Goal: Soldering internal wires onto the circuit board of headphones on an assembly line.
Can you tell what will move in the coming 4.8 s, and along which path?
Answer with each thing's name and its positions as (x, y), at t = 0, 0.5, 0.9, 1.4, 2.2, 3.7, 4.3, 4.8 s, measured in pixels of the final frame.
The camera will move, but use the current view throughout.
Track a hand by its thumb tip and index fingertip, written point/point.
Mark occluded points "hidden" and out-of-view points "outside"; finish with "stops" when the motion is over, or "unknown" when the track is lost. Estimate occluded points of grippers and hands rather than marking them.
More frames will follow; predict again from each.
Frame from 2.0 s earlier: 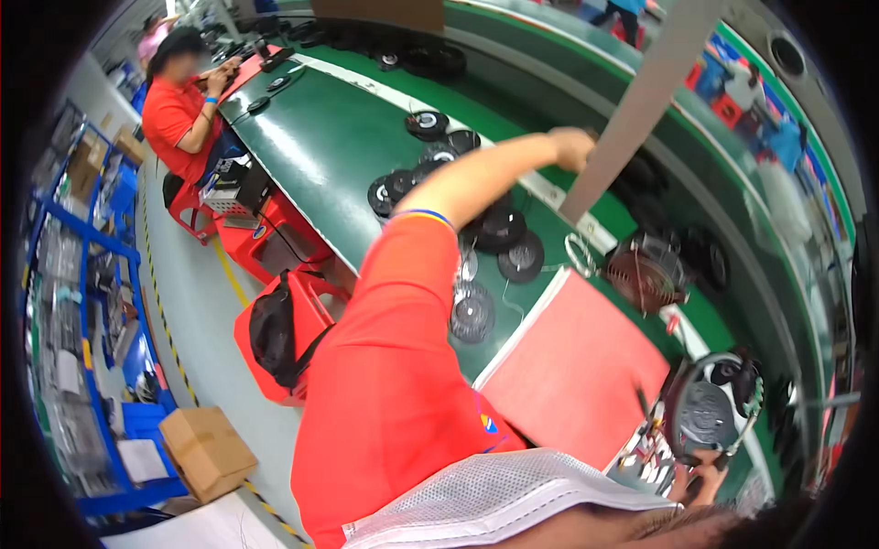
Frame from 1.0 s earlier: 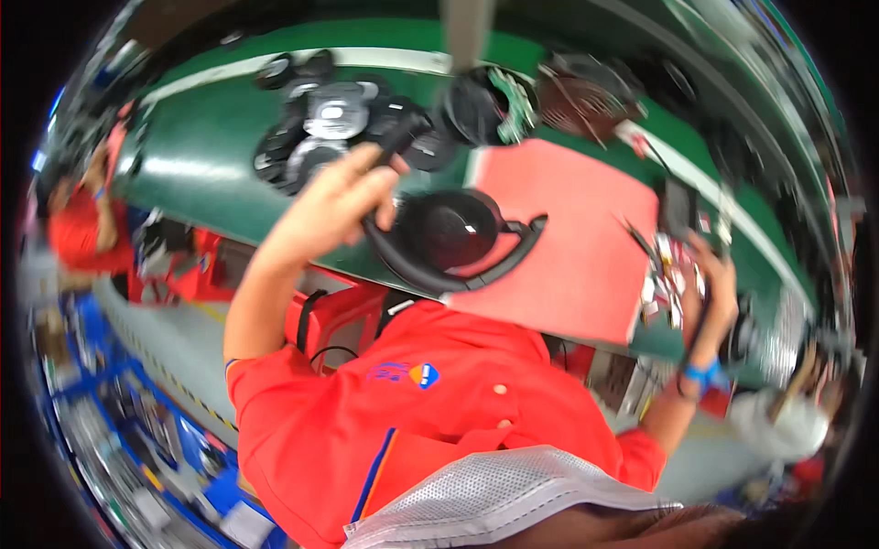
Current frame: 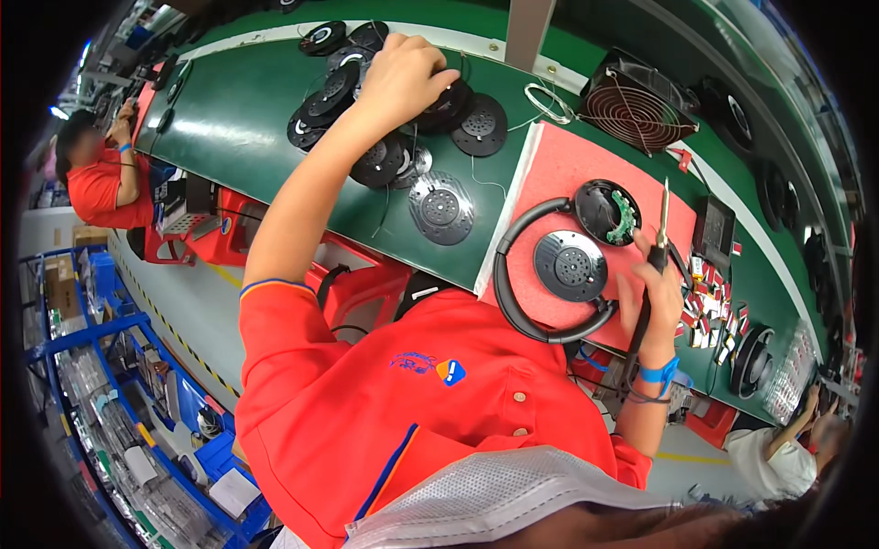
black soldering iron: (657, 261) (640, 240) (667, 228) (685, 244) (643, 238) (669, 264) (647, 275) (645, 273)
round black speaker plate with wire: (442, 107) (437, 115) (570, 267) (564, 269) (550, 266) stops
left hand: (449, 77)/(437, 67) (473, 72)/(469, 74) (579, 233)/(566, 228) (631, 243)/(632, 238) (594, 201)/(593, 198) stops
right hand: (625, 276)/(636, 268) (611, 250)/(621, 240) (614, 240)/(646, 224) (643, 244)/(669, 237) (611, 246)/(629, 231) (664, 285)/(659, 255) (649, 265)/(633, 267) (649, 265)/(633, 267)

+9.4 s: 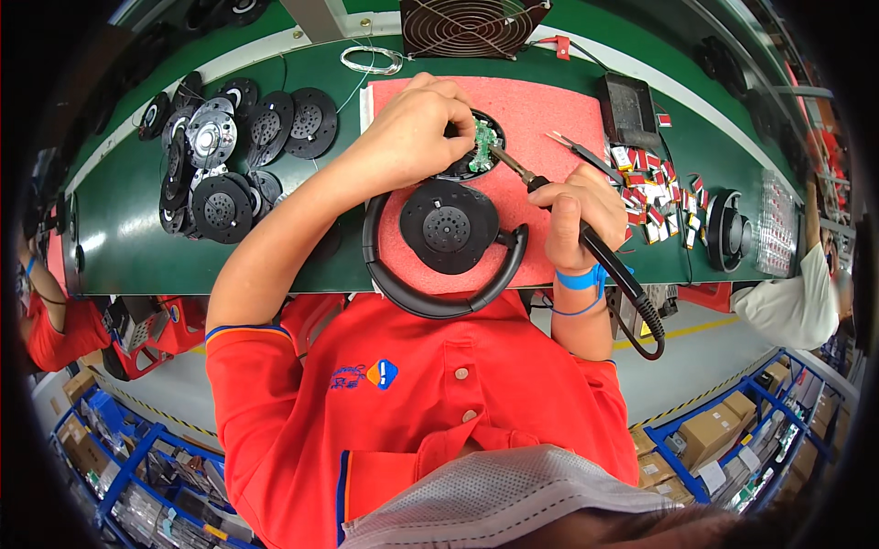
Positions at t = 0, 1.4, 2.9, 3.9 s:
black soldering iron: (558, 203) (545, 204) (570, 228) (653, 37)
black headphones with open earcup: (446, 213) (446, 213) (446, 213) (630, 4)
left hand: (462, 142)/(459, 139) (467, 145)/(459, 143) (459, 145)/(453, 143) outside
right hand: (551, 186)/(543, 196) (530, 189)/(527, 198) (521, 273)/(536, 232) (628, 35)/(646, 25)

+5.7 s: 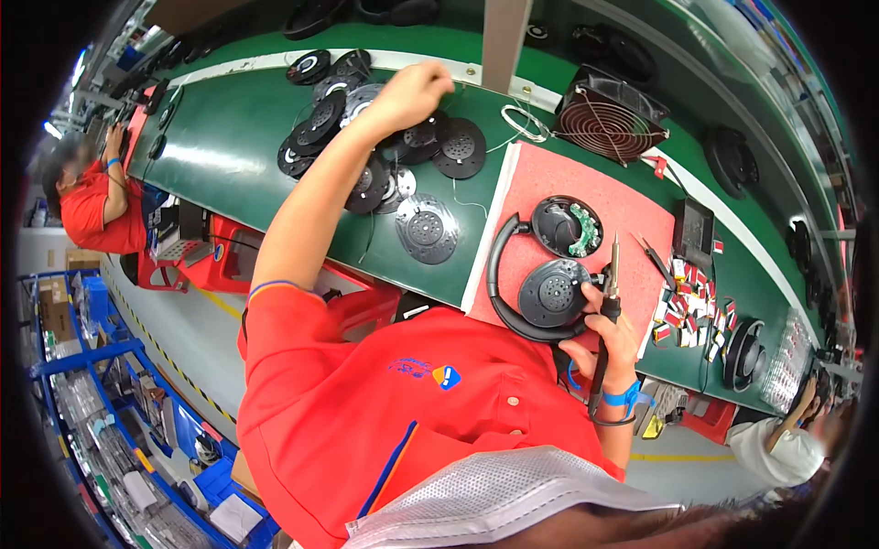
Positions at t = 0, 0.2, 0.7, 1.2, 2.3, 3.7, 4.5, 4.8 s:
black soldering iron: (610, 313) (622, 307) (631, 292) (645, 248) (643, 293) (628, 296) stops
round black speaker plate with wire: (419, 137) (419, 137) (446, 232) (511, 283) (506, 279) stops
left hand: (453, 89)/(449, 86) (464, 102)/(457, 96) (485, 144)/(498, 144) (578, 257)/(573, 255) (565, 227)/(566, 223) stops
right hand: (558, 344)/(594, 320) (576, 318)/(604, 307) (597, 297)/(616, 292) (602, 257)/(625, 243) (642, 312)/(630, 285) (631, 289)/(616, 289) (626, 285)/(611, 287) (623, 286)/(610, 287)

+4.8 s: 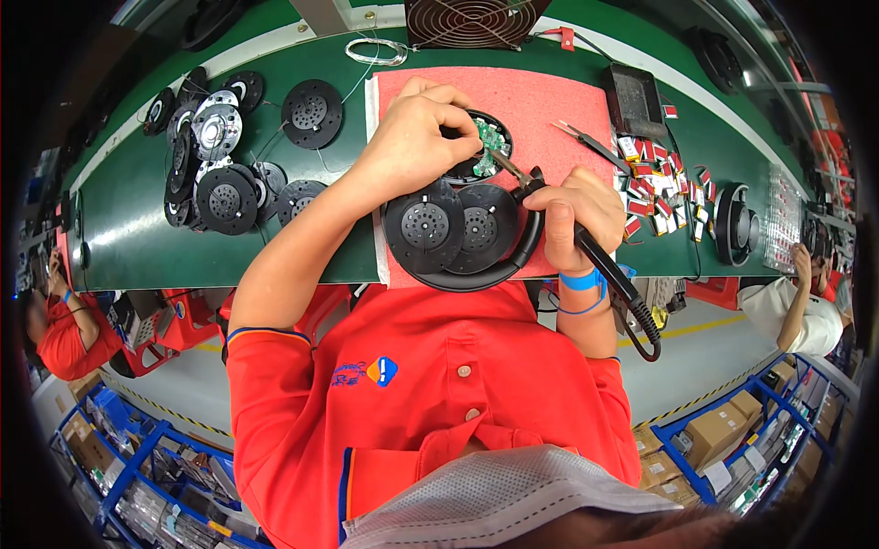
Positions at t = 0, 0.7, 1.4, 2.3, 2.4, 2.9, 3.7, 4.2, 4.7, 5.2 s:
black soldering iron: (555, 209) (562, 213) (553, 213) (555, 212) (555, 211) (566, 211) (554, 212) (585, 209) (547, 266) (688, 66)
black headphones with open earcup: (467, 205) (467, 205) (467, 205) (467, 205) (467, 205) (467, 205) (467, 205) (467, 205) (486, 201) (648, 25)
round black speaker plate with wire: (423, 226) (423, 222) (421, 219) (423, 220) (423, 220) (421, 220) (424, 226) (423, 228) (440, 210) hidden
left hand: (470, 148)/(470, 139) (469, 145)/(468, 138) (465, 145)/(463, 136) (467, 145)/(465, 138) (467, 145)/(465, 138) (469, 144)/(469, 141) (470, 152)/(476, 141) (469, 151)/(474, 141) outside outside
right hand: (550, 197)/(538, 200) (563, 199)/(547, 207) (545, 198)/(534, 204) (548, 198)/(535, 204) (547, 200)/(536, 205) (569, 201)/(551, 206) (550, 201)/(537, 207) (582, 227)/(560, 211) (531, 292)/(528, 284) (668, 80)/(678, 62)

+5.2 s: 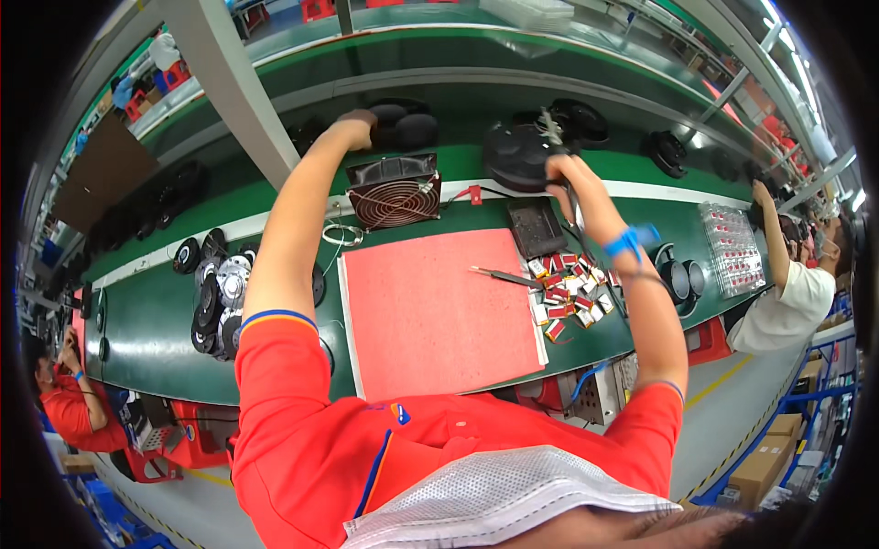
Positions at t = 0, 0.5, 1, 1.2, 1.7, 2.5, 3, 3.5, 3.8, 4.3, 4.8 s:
black soldering iron: (566, 172) (563, 214) (494, 336) (499, 344) (487, 328) (482, 289) (483, 268) (477, 277) (483, 273) (486, 282) (480, 315)
black headphones with open earcup: (522, 156) (488, 135) (488, 135) (488, 135) (488, 135) hidden hidden hidden hidden hidden hidden
black headphones with open earcup: (391, 126) (394, 265) (411, 328) (422, 330) stops
round black speaker plate with wire: (316, 284) (316, 284) (316, 284) (316, 284) (316, 284) (387, 362) (392, 348) (387, 343) (387, 344) (388, 349) (386, 353)
left hand: (366, 142)/(374, 129) (324, 243)/(321, 258) (404, 284)/(399, 268) (433, 327)/(430, 315) (287, 269)/(287, 260) (427, 318)/(425, 314) (438, 295)/(439, 292) (422, 277)/(418, 274) (425, 281)/(422, 278) stops
right hand: (556, 191)/(555, 174) (547, 235)/(548, 220) (475, 379)/(482, 351) (476, 378)/(483, 358) (467, 360)/(471, 348) (457, 317)/(459, 299) (455, 295)/(462, 276) (458, 298)/(455, 285) (463, 293)/(463, 280) (480, 306)/(483, 281) (477, 306)/(475, 312)

